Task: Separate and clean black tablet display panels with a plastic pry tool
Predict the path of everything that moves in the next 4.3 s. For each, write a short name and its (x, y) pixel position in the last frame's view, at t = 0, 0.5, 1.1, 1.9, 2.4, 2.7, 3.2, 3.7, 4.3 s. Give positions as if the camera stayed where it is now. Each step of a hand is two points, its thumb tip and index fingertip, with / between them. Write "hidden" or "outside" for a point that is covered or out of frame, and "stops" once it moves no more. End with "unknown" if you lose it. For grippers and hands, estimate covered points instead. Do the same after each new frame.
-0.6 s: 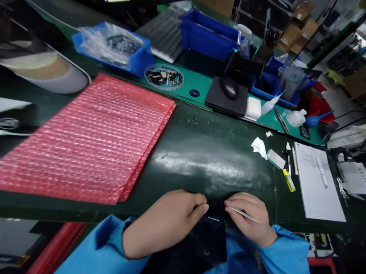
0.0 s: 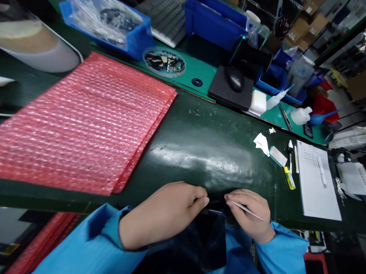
white plastic pry tool: (247, 210) (256, 197) (248, 216) (243, 204) (245, 218) (245, 218) (246, 218) (244, 212) (244, 210)
right hand: (227, 200)/(221, 202) (232, 193)/(230, 192) (226, 201)/(220, 203) (226, 197)/(223, 200) (226, 201)/(219, 204) (227, 202)/(218, 203) (228, 201)/(219, 203) (228, 199)/(219, 201) (227, 197)/(219, 199)

